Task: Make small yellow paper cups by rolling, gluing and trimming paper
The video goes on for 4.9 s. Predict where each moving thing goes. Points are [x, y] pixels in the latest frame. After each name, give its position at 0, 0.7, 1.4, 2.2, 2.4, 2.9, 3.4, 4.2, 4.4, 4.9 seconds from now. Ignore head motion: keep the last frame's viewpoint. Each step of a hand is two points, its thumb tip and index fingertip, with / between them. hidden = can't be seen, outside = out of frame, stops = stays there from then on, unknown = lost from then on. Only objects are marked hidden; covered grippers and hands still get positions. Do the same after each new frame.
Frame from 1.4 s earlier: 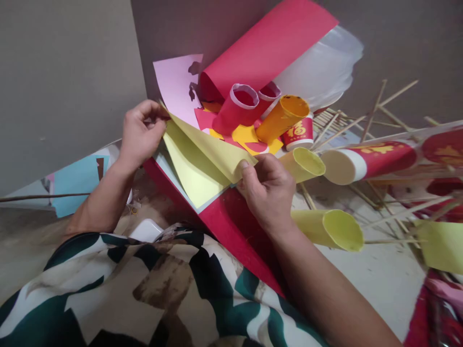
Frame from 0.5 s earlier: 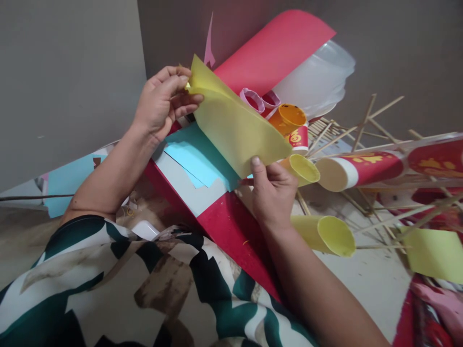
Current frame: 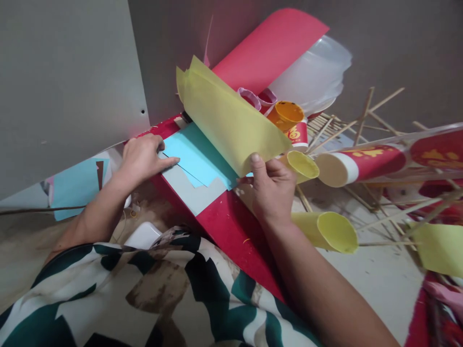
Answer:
yellow paper sheet: [230, 118] [225, 120] [181, 176] [185, 176] [192, 166] [226, 126] [227, 123] [215, 126] [214, 123] [219, 129]
pink paper with cutouts: [208, 46] [204, 50] [175, 113] [175, 113] [175, 114] [205, 54] [216, 41] [212, 51] [219, 50] [228, 60]
red paper scraps: hidden hidden [218, 165] [219, 163] [222, 156] hidden hidden hidden hidden hidden
left hand: [174, 159]/[162, 154] [179, 161]/[169, 157] [161, 139]/[163, 140] [179, 156]/[179, 161] [174, 150]/[175, 151] [171, 151]/[160, 130] [172, 152]/[162, 144] [163, 137]/[159, 141] [165, 134]/[159, 140] [171, 137]/[163, 140]
right hand: [251, 152]/[259, 180] [248, 153]/[259, 181] [218, 177]/[215, 179] [209, 187]/[205, 189] [223, 176]/[217, 178] [267, 154]/[264, 157] [270, 150]/[266, 156] [260, 151]/[249, 153] [257, 149]/[247, 151] [261, 151]/[252, 153]

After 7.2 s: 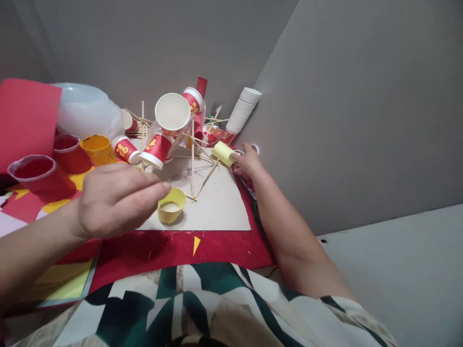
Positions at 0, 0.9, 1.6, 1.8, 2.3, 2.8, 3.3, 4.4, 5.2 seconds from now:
rolled yellow paper sleeve: hidden [197, 193] [192, 205] [188, 206] [184, 213] [184, 215] [182, 182] [203, 186] [222, 195]
left hand: [161, 194]/[166, 191] [185, 206]/[184, 196] [185, 211]/[192, 226] [188, 218]/[193, 231] [186, 214]/[183, 231] [184, 210]/[183, 225] [172, 172]/[171, 174] [177, 190]/[174, 194] [177, 213]/[172, 218]

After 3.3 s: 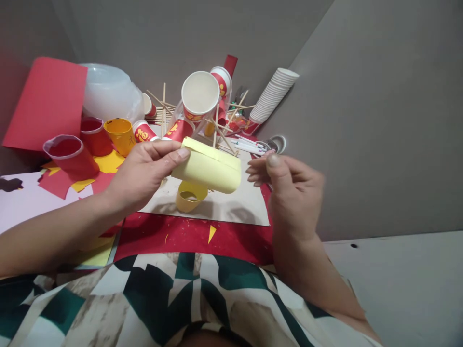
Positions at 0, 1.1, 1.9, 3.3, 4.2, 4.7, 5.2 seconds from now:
rolled yellow paper sleeve: [208, 166] [230, 172] [243, 186] [271, 127] [246, 147] stops
small yellow paper cup: [191, 196] [191, 196] [196, 191] [190, 176] [184, 182] [177, 181] [177, 181]
left hand: [202, 154]/[198, 158] [202, 174]/[198, 178] [196, 199]/[190, 204] [195, 182]/[196, 177] [155, 150]/[156, 137] [158, 172]/[161, 156] [162, 175]/[150, 139]
right hand: [266, 155]/[249, 166] [238, 181]/[239, 173] [238, 190]/[252, 195] [271, 134]/[270, 131] [188, 203]/[182, 162] [173, 194]/[165, 176] [174, 190]/[165, 176]

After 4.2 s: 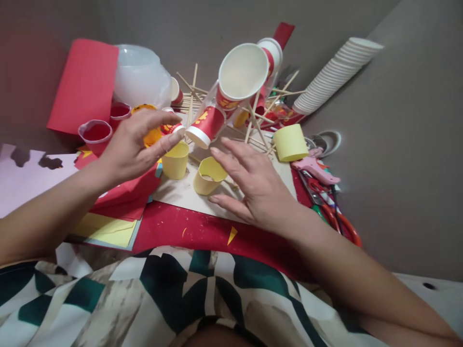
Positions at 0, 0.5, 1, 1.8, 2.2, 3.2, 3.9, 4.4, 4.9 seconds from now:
small yellow paper cup: [175, 160] [173, 157] [175, 159] [172, 158] [185, 170] [217, 160] [282, 148] [281, 156] [281, 156]
small yellow paper cup: [209, 176] [200, 174] [201, 174] [203, 180] [203, 180] [234, 190] [292, 169] [282, 182] [282, 182]
left hand: [182, 138]/[184, 123] [181, 162]/[184, 145] [184, 166]/[175, 126] [184, 170]/[168, 125] [190, 186]/[180, 130] [188, 184]/[184, 135] [152, 189]/[155, 149] [103, 200]/[108, 175] [96, 226]/[104, 206]
right hand: [211, 199]/[209, 154] [195, 187]/[187, 167] [196, 183]/[188, 167] [217, 179]/[211, 147] [209, 181]/[190, 153] [239, 171]/[237, 172] [302, 157]/[296, 145] [248, 264]/[235, 251] [160, 268]/[170, 276]

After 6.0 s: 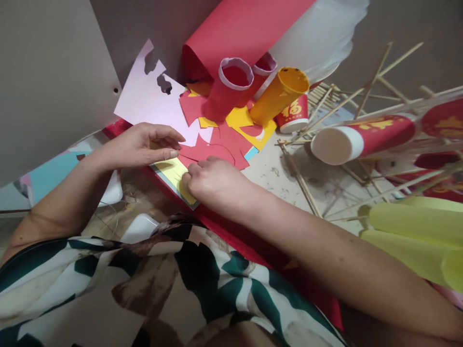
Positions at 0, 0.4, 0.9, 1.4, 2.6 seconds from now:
large yellow paper sheet: hidden hidden [186, 177] [189, 189] [192, 187]
yellow paper sheet: [174, 173] [178, 176] [189, 153] [156, 155] hidden
pink paper with cutouts: [150, 96] [150, 96] [152, 95] [141, 101] [160, 102]
red paper scraps: [218, 148] [218, 148] [220, 136] [207, 156] [222, 157]
left hand: [176, 157]/[186, 146] [179, 152]/[184, 143] [168, 154]/[171, 156] [183, 175]/[188, 170] [196, 166]/[195, 166]
right hand: [197, 177]/[194, 184] [203, 182]/[205, 186] [217, 158]/[221, 165] [213, 176]/[209, 181] [205, 198]/[206, 202]

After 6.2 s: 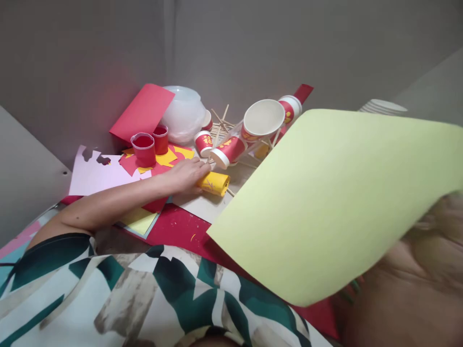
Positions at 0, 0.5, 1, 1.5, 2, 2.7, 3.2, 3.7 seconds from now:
small yellow paper cup: [290, 208] [290, 208] [290, 208] [290, 208] [290, 208] [290, 208] [278, 204] [284, 204]
orange paper cup: [214, 182] [198, 162] [184, 145] [189, 146] [194, 146] stops
large yellow paper sheet: hidden hidden [240, 252] [226, 231] [201, 270] [193, 270] [194, 277] [194, 279]

